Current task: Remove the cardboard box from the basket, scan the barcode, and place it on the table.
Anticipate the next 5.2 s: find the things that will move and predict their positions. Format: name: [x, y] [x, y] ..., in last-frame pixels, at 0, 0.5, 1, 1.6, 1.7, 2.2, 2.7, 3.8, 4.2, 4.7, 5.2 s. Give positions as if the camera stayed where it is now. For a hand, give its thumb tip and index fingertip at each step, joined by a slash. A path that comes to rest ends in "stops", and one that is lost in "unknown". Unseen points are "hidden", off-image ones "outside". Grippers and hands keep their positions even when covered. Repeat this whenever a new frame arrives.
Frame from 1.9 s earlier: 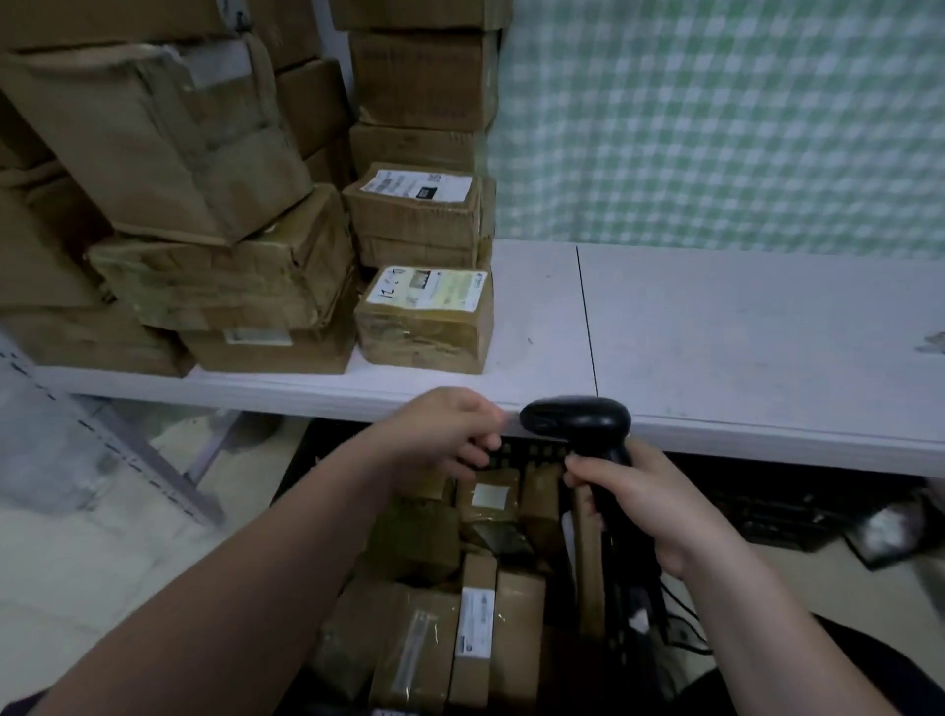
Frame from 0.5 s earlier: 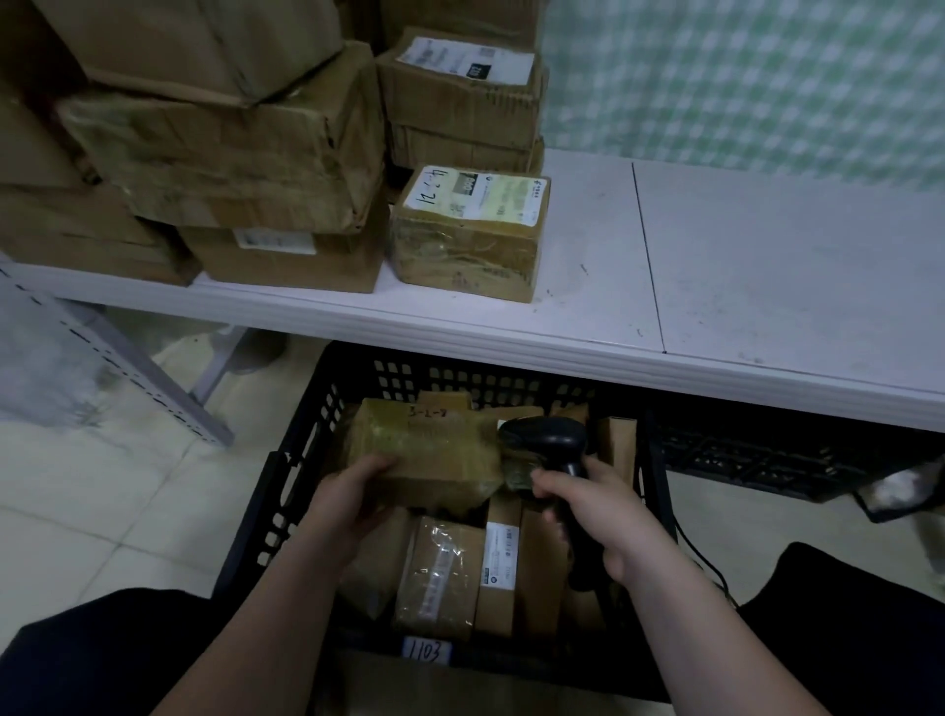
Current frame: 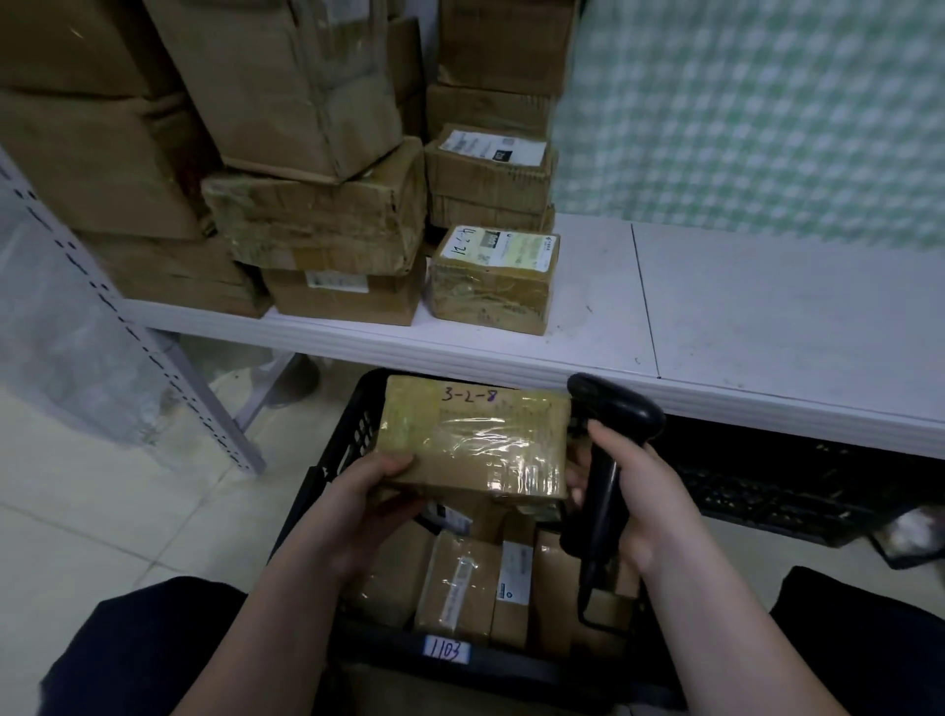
black handheld barcode scanner: [610, 435] [712, 337] [734, 320] [623, 334] [623, 334] [631, 322] [719, 193] [602, 121] [644, 242] [590, 452] [607, 450]
yellow-taped box labeled 220: [475, 438] [533, 339] [546, 301] [499, 322] [499, 323] [505, 322] [570, 173] [489, 116] stops
left hand: [422, 464]/[422, 458] [456, 421]/[429, 290] [452, 320]/[434, 260] [467, 346]/[436, 270] [466, 347]/[434, 270] [473, 339]/[445, 270] [500, 164]/[483, 123] [480, 136]/[486, 117] [491, 254]/[506, 246] [485, 478]/[480, 471] [557, 540]/[555, 514]
right hand: [581, 424]/[578, 423] [655, 317]/[656, 313] [659, 335]/[680, 312] [595, 393]/[603, 359] [590, 392]/[602, 361] [597, 378]/[611, 336] [668, 192]/[686, 181] [563, 123]/[574, 117] [602, 268]/[601, 256] [581, 493]/[580, 462] [604, 478]/[609, 460]

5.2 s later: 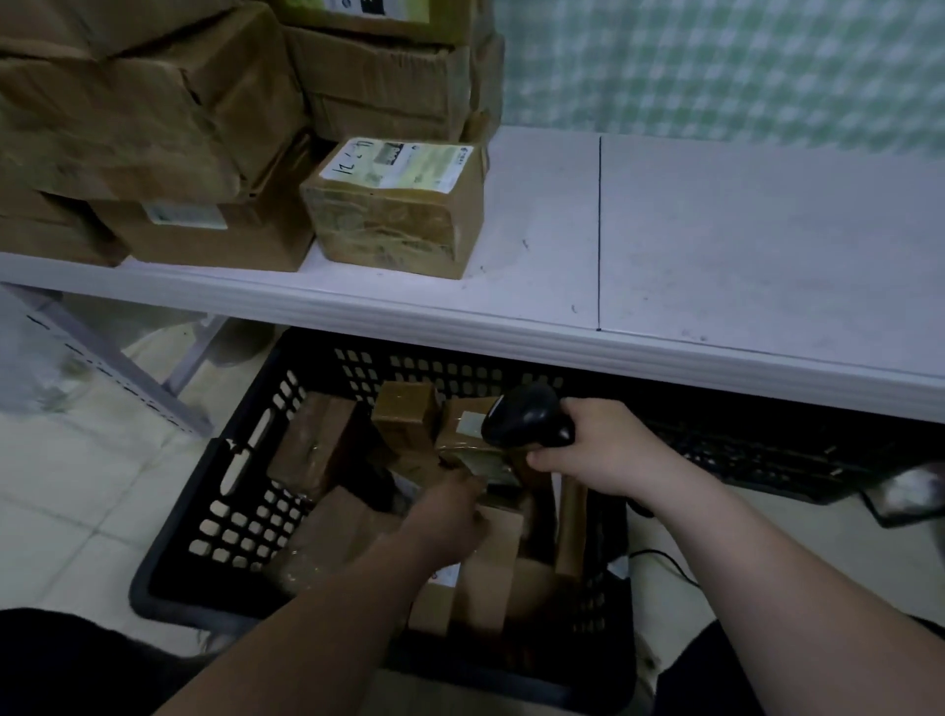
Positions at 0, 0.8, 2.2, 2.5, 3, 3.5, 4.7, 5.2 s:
black handheld barcode scanner: [532, 421] [556, 420] [736, 236] [812, 260] [779, 271] [687, 243] [731, 212] [578, 195]
brown cardboard box marked 2-1-3: [490, 576] [486, 581] [531, 209] [661, 257] [626, 231] [555, 236] [441, 131] [416, 100]
left hand: [486, 518]/[491, 487] [513, 523]/[476, 494] [402, 332]/[360, 178] [489, 215]/[494, 171] [545, 213]/[509, 161] [495, 139]/[500, 127] [312, 63]/[331, 93] [281, 35]/[338, 135]
right hand: [524, 456]/[535, 433] [549, 452]/[560, 427] [705, 194]/[668, 213] [793, 196]/[741, 228] [712, 280]/[723, 271] [633, 273]/[649, 284] [660, 222]/[657, 224] [536, 194]/[525, 180]

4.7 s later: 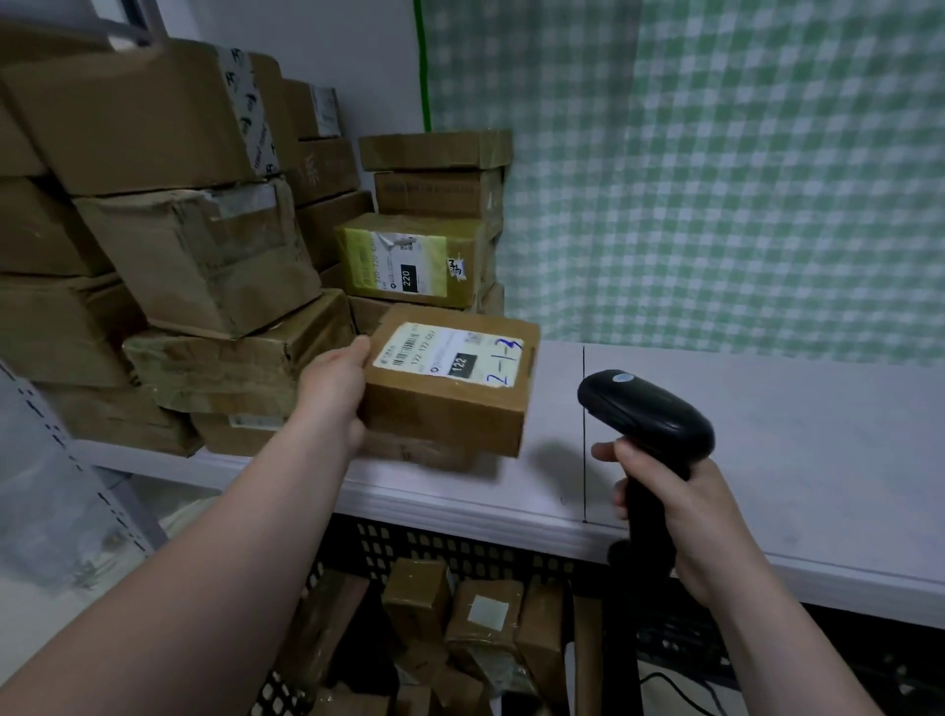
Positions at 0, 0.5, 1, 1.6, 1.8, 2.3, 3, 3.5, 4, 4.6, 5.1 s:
black handheld barcode scanner: [653, 443] [549, 421] [531, 422] [524, 435] [525, 433] [534, 481] [461, 612] [489, 548] [525, 515] [543, 510] [535, 500]
brown cardboard box marked 2-1-3: [450, 378] [437, 367] [426, 375] [410, 373] stops
small taped cardboard box marked 8-2-4: [349, 706] [349, 706] [349, 706] [349, 706] [349, 706] [349, 706] outside [326, 616] [409, 585] [434, 563] [379, 526]
left hand: [369, 336]/[379, 348] [352, 322]/[380, 370] [335, 337]/[364, 386] [374, 368]/[342, 392] [368, 361]/[351, 398] [369, 482]/[370, 486] outside/[323, 645] [311, 582]/[356, 580] [396, 531]/[429, 530] [403, 542]/[401, 512] [389, 549]/[349, 478]
right hand: [605, 447]/[603, 450] [516, 423]/[512, 406] [494, 426]/[491, 427] [492, 442]/[482, 420] [487, 437]/[485, 418] [502, 520]/[497, 492] [452, 663]/[449, 647] [457, 591]/[453, 561] [482, 558]/[476, 522] [492, 564]/[494, 512] [498, 535]/[499, 513]

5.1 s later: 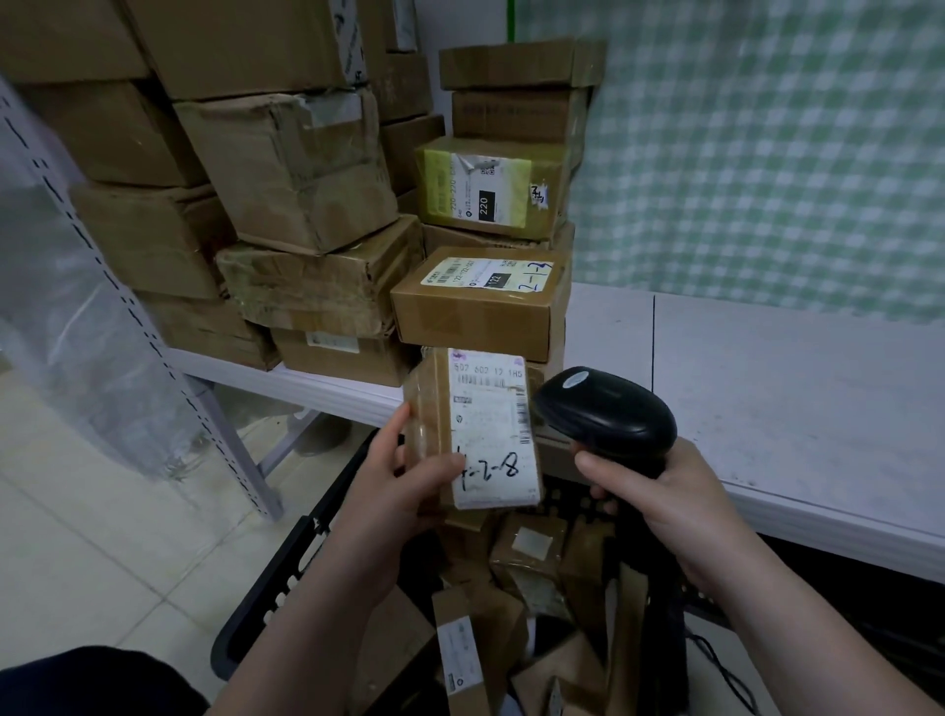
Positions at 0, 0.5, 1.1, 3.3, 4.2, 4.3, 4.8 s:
black handheld barcode scanner: [614, 431] [602, 468] [610, 468] [781, 366] [738, 374] [706, 398] [432, 511]
small taped cardboard box marked 8-2-4: [472, 431] [468, 435] [450, 440] [651, 294] [639, 296] stops
left hand: [465, 463]/[425, 397] [435, 438]/[427, 400] [422, 442]/[410, 401] [655, 294]/[642, 292] [692, 395]/[698, 376] [681, 426]/[693, 397] [434, 554]/[453, 527]
right hand: [575, 460]/[575, 441] [584, 513]/[593, 489] [594, 507]/[620, 504] [740, 363]/[745, 365] [711, 360]/[701, 357] [684, 381]/[670, 370] [507, 552]/[498, 554]

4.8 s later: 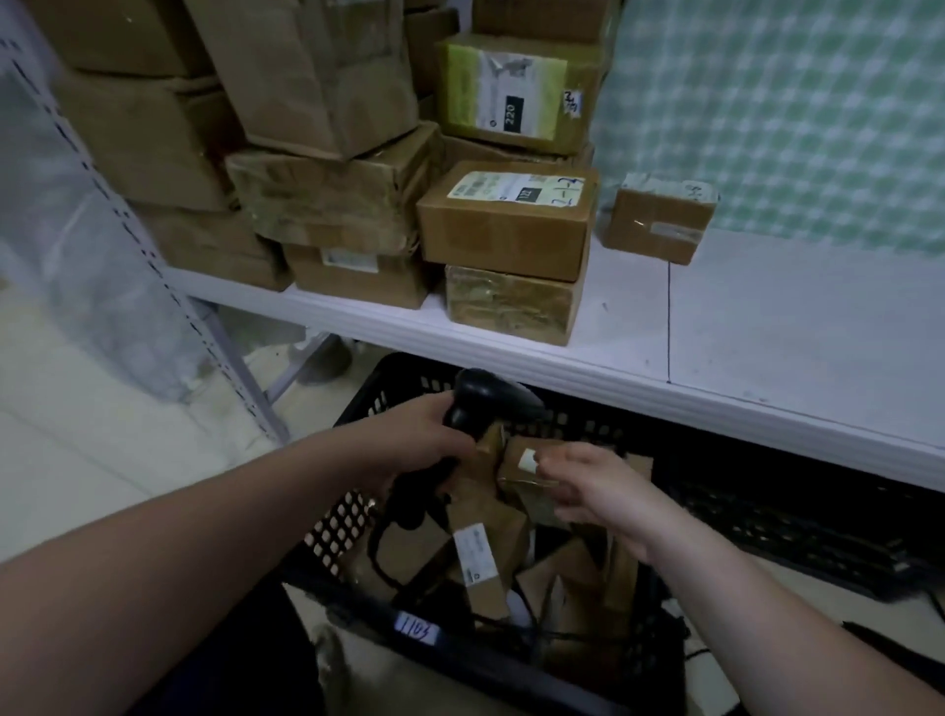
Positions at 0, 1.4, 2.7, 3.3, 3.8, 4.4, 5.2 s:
black handheld barcode scanner: [465, 421] [386, 417] [356, 378] [317, 332] [309, 280] [335, 292] [433, 404]
cardboard box with small barcode sticker: [478, 558] [482, 515] [488, 409] [487, 351] [510, 149] [507, 162] [506, 164]
left hand: [469, 458]/[485, 435] [383, 454]/[384, 431] [371, 424]/[360, 416] [344, 370]/[359, 357] [335, 315]/[361, 308] [366, 328]/[376, 319] [432, 439]/[426, 427]
right hand: [535, 458]/[526, 460] [506, 516]/[527, 495] [526, 390]/[544, 398] [544, 334]/[572, 329] [571, 84]/[587, 130] [571, 184]/[571, 127] [610, 490]/[626, 473]

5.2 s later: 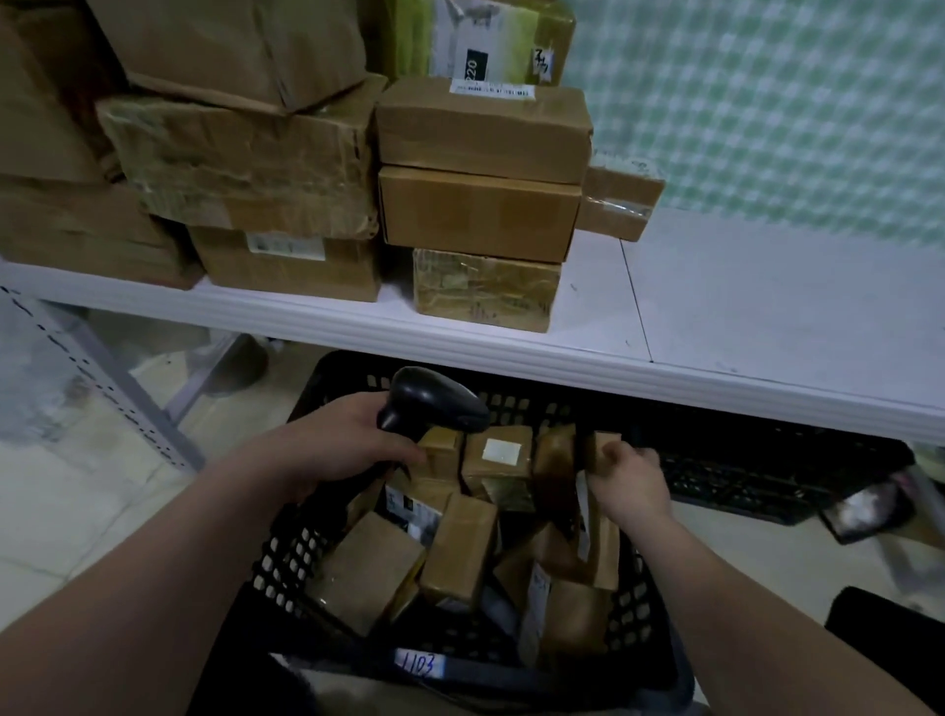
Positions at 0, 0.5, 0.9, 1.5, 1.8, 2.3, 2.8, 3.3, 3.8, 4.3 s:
black handheld barcode scanner: [421, 413] [432, 408] [427, 408] [414, 408] [384, 425] [344, 394] [345, 409] [342, 408] [325, 358] outside
flat cardboard box marked 3-1-17: [602, 517] [597, 501] [606, 470] [511, 520] [455, 519] [443, 480] [461, 446] [463, 446] [522, 416] hidden
left hand: [425, 454]/[416, 442] [435, 448]/[434, 432] [431, 450]/[432, 435] [419, 453]/[411, 441] [395, 470]/[399, 455] [372, 453]/[374, 428] [370, 460]/[367, 451] [372, 459]/[367, 454] [368, 419]/[361, 410] outside
right hand: [593, 473]/[602, 453] [591, 505]/[600, 430] [591, 486]/[600, 467] [536, 488]/[557, 458] [479, 466]/[496, 457] [501, 388]/[511, 402] [524, 361]/[543, 368] [525, 360]/[544, 369] [571, 293]/[589, 319] outside

